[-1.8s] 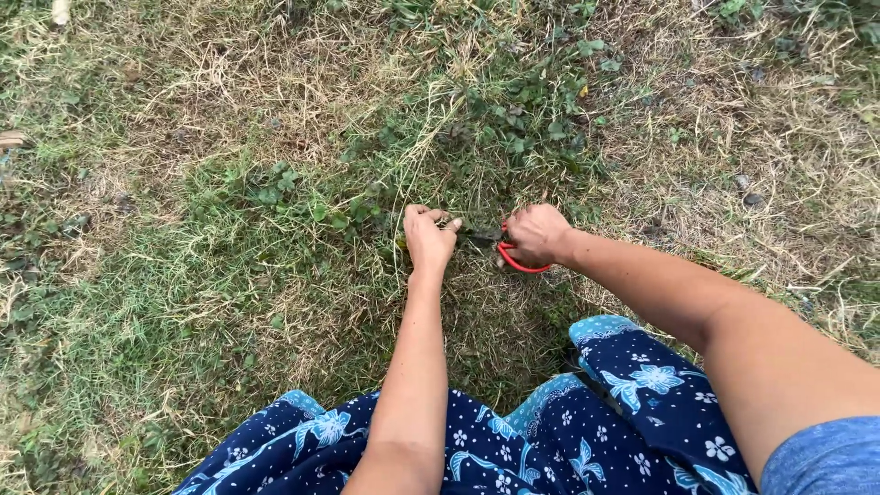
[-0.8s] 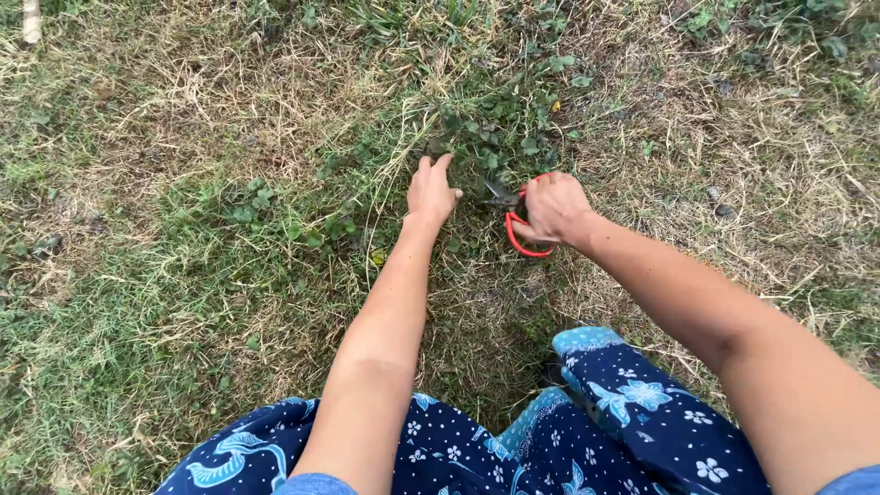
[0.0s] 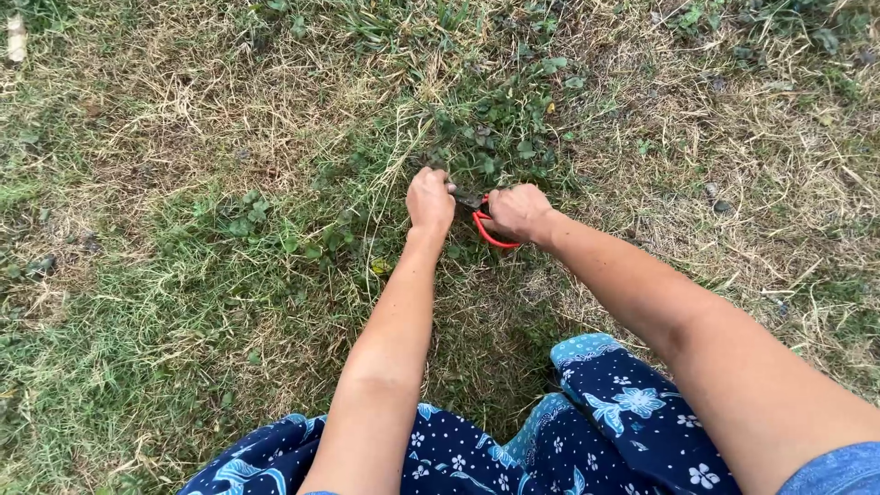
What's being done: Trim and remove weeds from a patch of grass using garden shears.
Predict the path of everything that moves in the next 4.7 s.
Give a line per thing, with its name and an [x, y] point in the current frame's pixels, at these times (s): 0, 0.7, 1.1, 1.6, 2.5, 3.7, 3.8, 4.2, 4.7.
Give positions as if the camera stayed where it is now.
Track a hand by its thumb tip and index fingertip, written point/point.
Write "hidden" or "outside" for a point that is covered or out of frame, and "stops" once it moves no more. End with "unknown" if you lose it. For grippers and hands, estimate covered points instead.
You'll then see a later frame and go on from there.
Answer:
red-handled garden shears: [483, 210] [481, 211] [490, 192] [517, 204] [490, 209] [499, 203] [498, 196] [490, 232] [486, 220]
left hand: [444, 187]/[445, 178] [430, 177]/[431, 176] [433, 182]/[431, 184] [432, 213]/[429, 190] [445, 200]/[441, 206] [432, 207]/[414, 170] [430, 242]/[411, 194] [420, 263]/[391, 248] [378, 213]/[361, 174]
right hand: [477, 224]/[505, 207] [470, 232]/[509, 216] [478, 213]/[516, 177] [502, 223]/[542, 190] [480, 224]/[517, 202] [486, 217]/[526, 205] [486, 211]/[525, 200] [488, 253]/[515, 228] [480, 238]/[507, 216]

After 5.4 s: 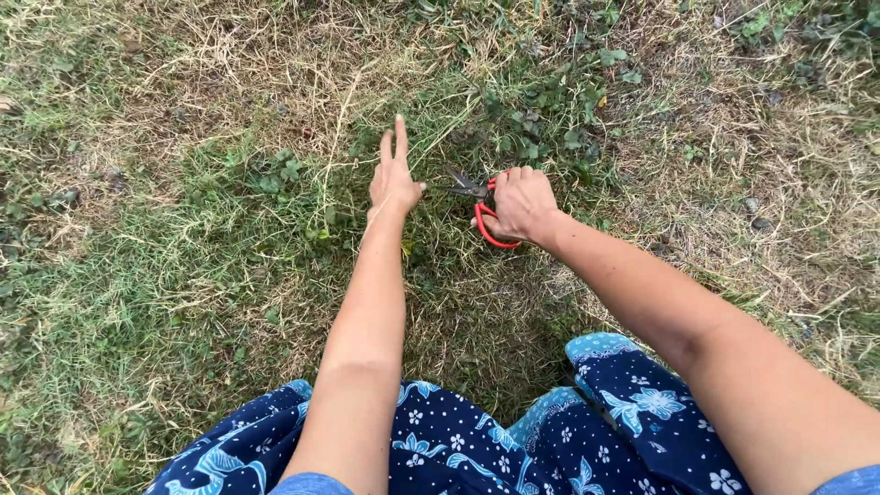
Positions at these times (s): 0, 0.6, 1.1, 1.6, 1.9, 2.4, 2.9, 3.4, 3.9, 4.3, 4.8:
red-handled garden shears: [483, 198] [479, 190] [480, 194] [475, 200] [490, 210] [513, 196] [509, 204] [474, 219] [513, 196] [515, 184] [518, 205]
left hand: [421, 189]/[394, 117] [425, 173]/[418, 169] [425, 184]/[419, 178] [432, 195]/[422, 192] [444, 230]/[432, 209] [461, 208]/[430, 198] [443, 209]/[434, 215] [448, 212]/[436, 220] [452, 228]/[403, 188] [446, 209]/[442, 205] [464, 212]/[435, 219]
right hand: [475, 221]/[519, 192] [472, 212]/[509, 176] [473, 211]/[504, 199] [466, 212]/[502, 205] [479, 225]/[516, 193] [512, 206]/[541, 181] [504, 229]/[538, 187] [476, 223]/[500, 224] [509, 211]/[536, 180] [504, 198]/[543, 176] [519, 223]/[544, 187]

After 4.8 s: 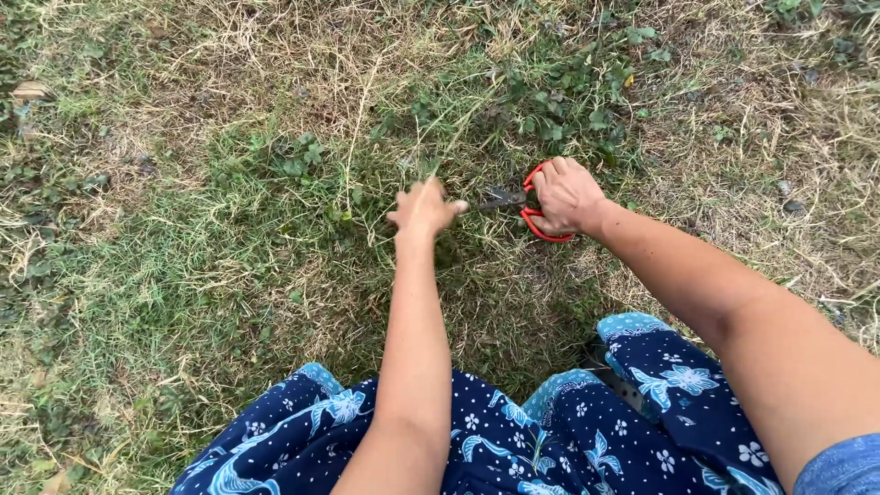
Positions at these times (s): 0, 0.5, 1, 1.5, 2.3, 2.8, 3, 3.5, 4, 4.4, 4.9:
red-handled garden shears: [525, 202] [530, 199] [525, 208] [519, 226] [507, 211] [546, 203] [540, 217] [535, 224] [518, 240] [510, 242] [524, 220]
left hand: [471, 209]/[441, 215] [468, 222]/[461, 225] [469, 219]/[462, 214] [458, 222]/[450, 229] [419, 221]/[413, 217] [489, 225]/[461, 215] [473, 241]/[460, 250] [463, 235]/[457, 233] [451, 236]/[453, 236] [455, 233]/[456, 236] [462, 212]/[435, 176]
right hand: [526, 221]/[552, 185] [525, 218]/[558, 187] [520, 225]/[550, 190] [516, 232]/[545, 227] [496, 225]/[538, 208] [534, 217]/[576, 203] [530, 240]/[563, 202] [526, 245]/[563, 208] [526, 239]/[549, 233] [503, 260]/[541, 238] [513, 237]/[544, 210]

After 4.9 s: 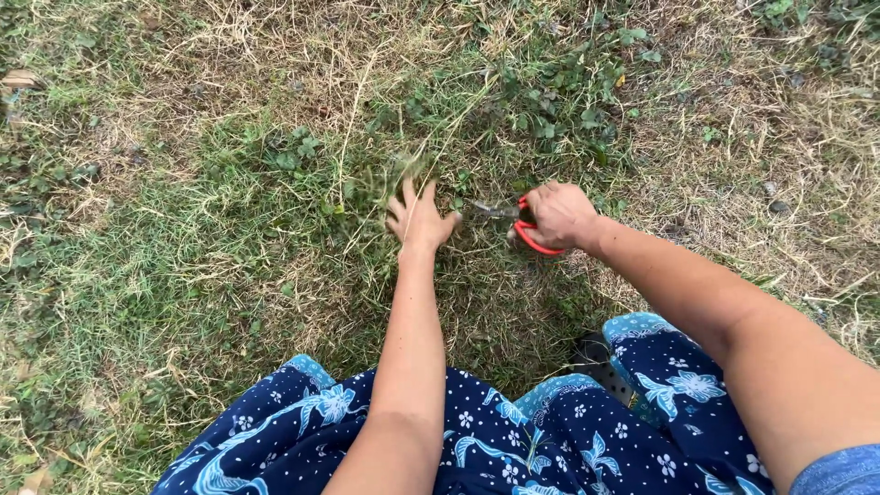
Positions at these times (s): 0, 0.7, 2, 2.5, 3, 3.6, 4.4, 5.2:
red-handled garden shears: [521, 217] [524, 200] [489, 211] [526, 199] [574, 211] [542, 230] [555, 238] [579, 199]
left hand: [459, 209]/[432, 172] [468, 194]/[451, 166] [453, 184]/[448, 176] [470, 198]/[456, 161] [496, 233]/[488, 221] [488, 234]/[481, 232] [478, 275]/[469, 253] [485, 200]/[499, 163]
right hand: [510, 233]/[541, 207] [510, 217]/[553, 187] [490, 222]/[515, 214] [513, 216]/[557, 193] [572, 224]/[595, 199] [540, 245]/[570, 223] [553, 259]/[570, 220] [564, 216]/[612, 195]

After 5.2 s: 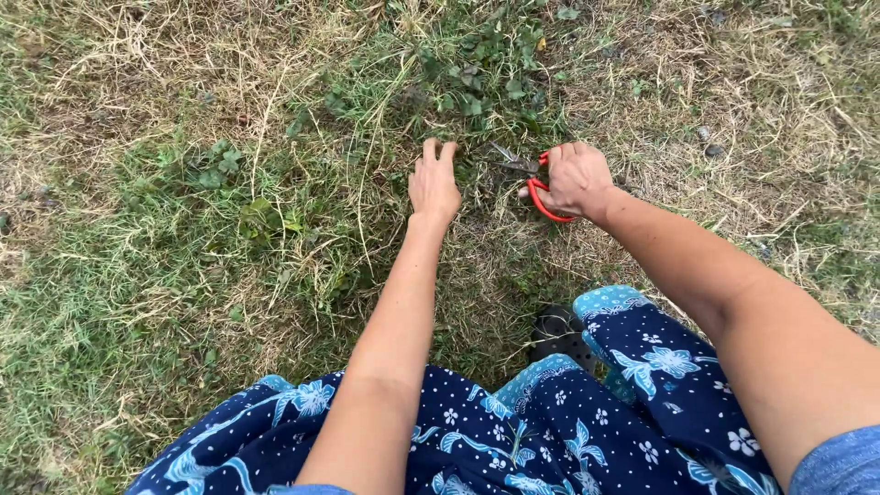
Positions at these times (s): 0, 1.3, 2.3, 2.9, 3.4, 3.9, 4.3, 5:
red-handled garden shears: [533, 173] [478, 179] [535, 179] [545, 163] [521, 152] [510, 146] [520, 161] [560, 178]
left hand: [438, 185]/[448, 144] [417, 128]/[409, 126] [488, 166]/[467, 139] [492, 127]/[484, 131] [478, 127]/[473, 134] [484, 135]/[484, 137] [478, 127]/[455, 104] [461, 193]/[462, 192]
right hand: [520, 193]/[566, 166] [463, 200]/[511, 177] [539, 196]/[567, 175] [537, 179]/[581, 164] [518, 167]/[549, 160] [504, 154]/[540, 139] [516, 168]/[547, 156] [549, 191]/[585, 169]

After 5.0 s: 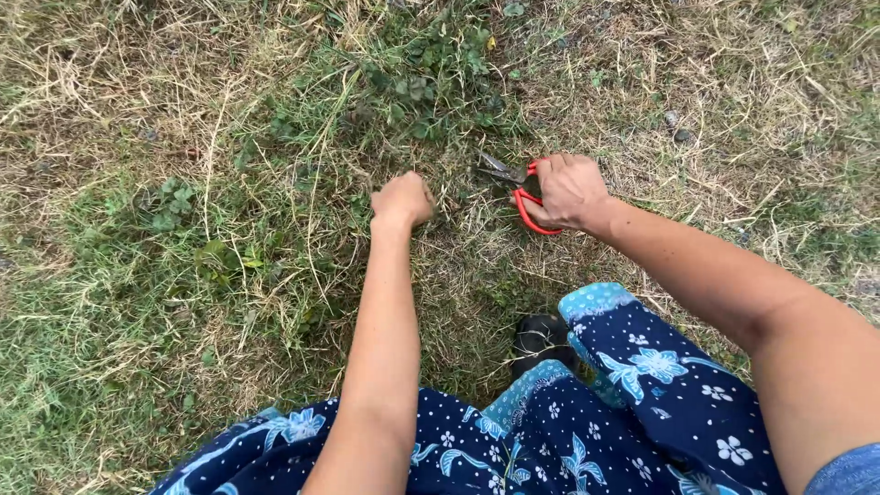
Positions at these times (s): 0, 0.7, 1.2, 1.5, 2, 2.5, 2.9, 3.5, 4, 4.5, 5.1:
red-handled garden shears: [524, 184] [536, 186] [516, 174] [522, 171] [557, 187] [513, 185] [515, 196] [529, 154] [515, 154] [522, 165] [517, 150]
left hand: [426, 206]/[428, 204] [507, 189]/[485, 169] [473, 178]/[469, 178] [466, 176]/[462, 174] [500, 186]/[492, 174] [476, 166]/[478, 162] [472, 149]/[471, 147] [469, 137]/[462, 113] [463, 130]/[454, 110] [436, 122]/[437, 102] [436, 123]/[435, 118]
right hand: [513, 199]/[548, 174] [532, 195]/[562, 184] [512, 183]/[541, 172] [518, 187]/[552, 174] [550, 212]/[587, 175] [513, 207]/[543, 173] [506, 205]/[541, 182] [509, 170]/[565, 156] [499, 173]/[542, 163] [517, 176]/[556, 164] [495, 166]/[549, 134]

